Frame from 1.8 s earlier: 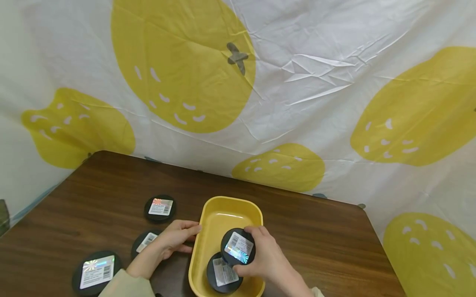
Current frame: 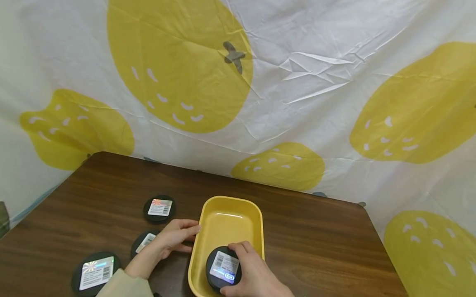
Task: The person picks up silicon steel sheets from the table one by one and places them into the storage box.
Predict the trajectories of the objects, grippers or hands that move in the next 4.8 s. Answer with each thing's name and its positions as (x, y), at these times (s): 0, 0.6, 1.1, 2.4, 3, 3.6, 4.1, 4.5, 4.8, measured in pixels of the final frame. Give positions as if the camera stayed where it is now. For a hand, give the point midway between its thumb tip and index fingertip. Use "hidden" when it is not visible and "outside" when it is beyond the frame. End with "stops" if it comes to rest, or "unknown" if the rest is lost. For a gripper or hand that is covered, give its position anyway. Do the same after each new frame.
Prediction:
black round disc with label: (159, 209) (159, 209) (159, 209) (161, 207) (161, 207) (161, 208) (161, 208) (165, 206) (169, 201)
left hand: (201, 221) (189, 201) (176, 195) (168, 197) (169, 198) (168, 200) (167, 201) (171, 200) (175, 195)
right hand: (221, 259) (221, 259) (221, 258) (248, 239) (259, 225) (261, 222) (258, 225) stops

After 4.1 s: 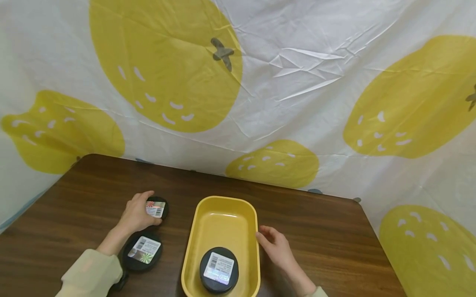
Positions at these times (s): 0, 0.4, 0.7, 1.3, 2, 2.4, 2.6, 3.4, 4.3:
black round disc with label: (154, 210) (157, 208) (162, 203) (166, 199) (181, 192) (187, 192) (192, 194) (203, 195) (215, 199)
left hand: (160, 203) (164, 201) (167, 196) (172, 193) (185, 186) (189, 188) (193, 189) (204, 190) (216, 194)

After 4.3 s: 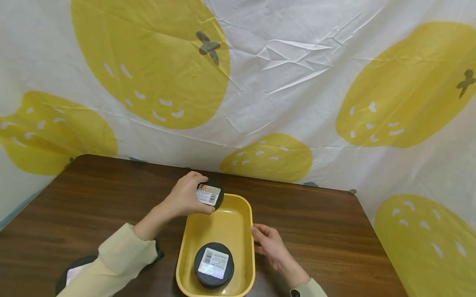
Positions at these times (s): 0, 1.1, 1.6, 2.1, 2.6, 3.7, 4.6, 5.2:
black round disc with label: (208, 196) (216, 207) (217, 213) (217, 220) (216, 224) stops
left hand: (209, 191) (216, 202) (217, 207) (218, 216) (218, 219) (218, 222) (206, 206) (195, 205)

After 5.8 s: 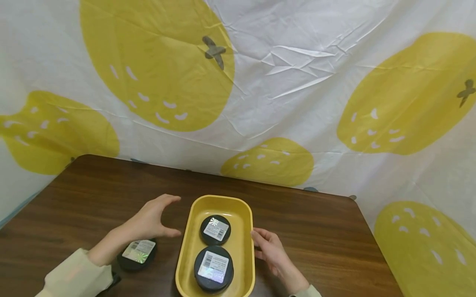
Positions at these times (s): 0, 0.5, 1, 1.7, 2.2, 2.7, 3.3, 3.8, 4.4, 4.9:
black round disc with label: (138, 252) (138, 252) (138, 252) (138, 252) (138, 252) (138, 252) (139, 251) (144, 244) (152, 230) (162, 223)
left hand: (181, 210) (172, 212) (168, 216) (159, 222) (155, 227) (151, 235) (147, 242) (151, 237) (158, 224) (165, 217)

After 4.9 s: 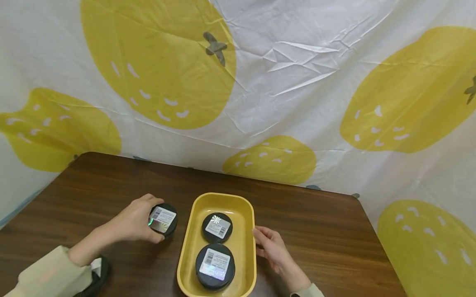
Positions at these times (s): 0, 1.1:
black round disc with label: (161, 220) (185, 207)
left hand: (167, 214) (187, 203)

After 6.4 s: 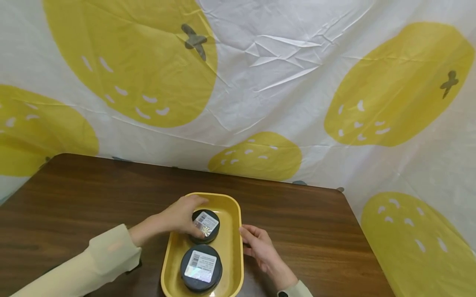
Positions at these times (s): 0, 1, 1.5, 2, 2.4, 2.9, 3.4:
left hand: (204, 213) (185, 210) (170, 211) (159, 213) (150, 212) (132, 220) (119, 228)

